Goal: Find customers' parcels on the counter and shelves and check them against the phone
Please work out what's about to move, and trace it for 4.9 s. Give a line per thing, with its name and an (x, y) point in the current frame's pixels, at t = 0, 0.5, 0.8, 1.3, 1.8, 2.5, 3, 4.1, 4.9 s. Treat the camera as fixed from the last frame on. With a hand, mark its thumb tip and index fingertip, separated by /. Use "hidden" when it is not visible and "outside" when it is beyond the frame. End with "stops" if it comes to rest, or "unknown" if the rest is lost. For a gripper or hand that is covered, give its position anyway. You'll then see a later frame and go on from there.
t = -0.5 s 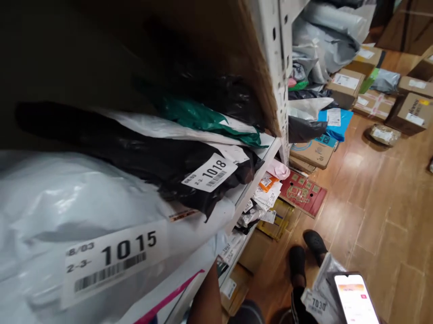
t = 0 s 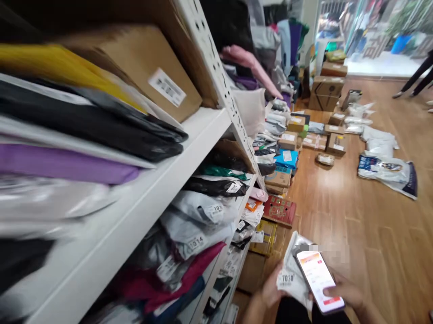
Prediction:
smartphone with lit screen: (319, 281) outside outside outside hidden outside outside outside outside
white mailer labeled 7030: (296, 268) (364, 275) outside outside outside outside outside outside outside
left hand: (282, 262)/(296, 267) (367, 310)/(340, 256) outside/(412, 274) outside outside outside outside outside outside

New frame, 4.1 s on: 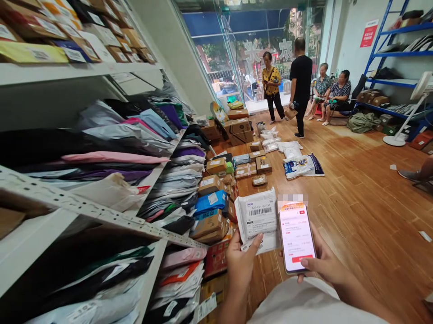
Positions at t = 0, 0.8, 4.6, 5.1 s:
smartphone with lit screen: (296, 236) (296, 234) hidden (245, 312)
white mailer labeled 7030: (258, 221) (256, 220) hidden (230, 310)
left hand: (261, 233)/(253, 224) (259, 233)/(251, 223) outside outside

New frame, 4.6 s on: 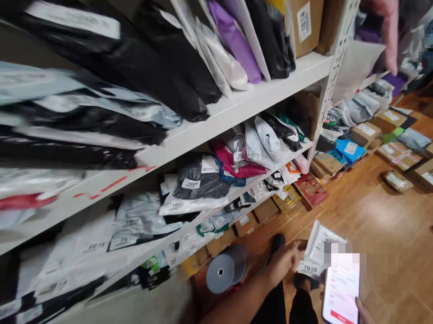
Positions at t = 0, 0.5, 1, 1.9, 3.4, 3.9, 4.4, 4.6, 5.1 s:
smartphone with lit screen: hidden (298, 247) (283, 229) (287, 243) (285, 251) (290, 254) (302, 267) (335, 316) outside
white mailer labeled 7030: hidden (292, 225) (275, 216) (277, 230) (275, 238) (281, 239) (288, 246) (313, 272) outside
white mailer with barcode label: hidden hidden hidden hidden hidden hidden hidden (284, 261) outside
left hand: (295, 242)/(298, 263) (244, 199)/(242, 200) (240, 204)/(240, 205) (247, 207)/(245, 204) unknown

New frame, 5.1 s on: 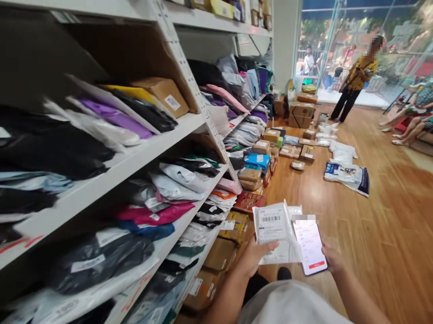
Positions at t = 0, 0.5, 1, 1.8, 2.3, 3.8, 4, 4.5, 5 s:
smartphone with lit screen: (311, 246) (347, 242) (321, 240) (319, 240) stops
white mailer labeled 7030: (294, 225) (309, 230) hidden hidden hidden hidden hidden hidden hidden
white mailer with barcode label: (275, 233) (286, 224) (284, 225) (284, 225) (284, 225) (283, 225) (282, 224) (279, 221) (277, 220)
left hand: (280, 244)/(278, 231) (293, 240)/(287, 227) (298, 242)/(292, 227) (300, 244)/(290, 229) (300, 244)/(291, 229) (299, 243)/(290, 228) (299, 242)/(290, 227) (294, 233)/(286, 221) (291, 226)/(283, 221)
right hand: (320, 252)/(303, 239) (350, 232)/(333, 233) (329, 258)/(318, 227) (321, 264)/(316, 226) (321, 266)/(314, 228) (323, 268)/(315, 227) (321, 270)/(314, 226) stops

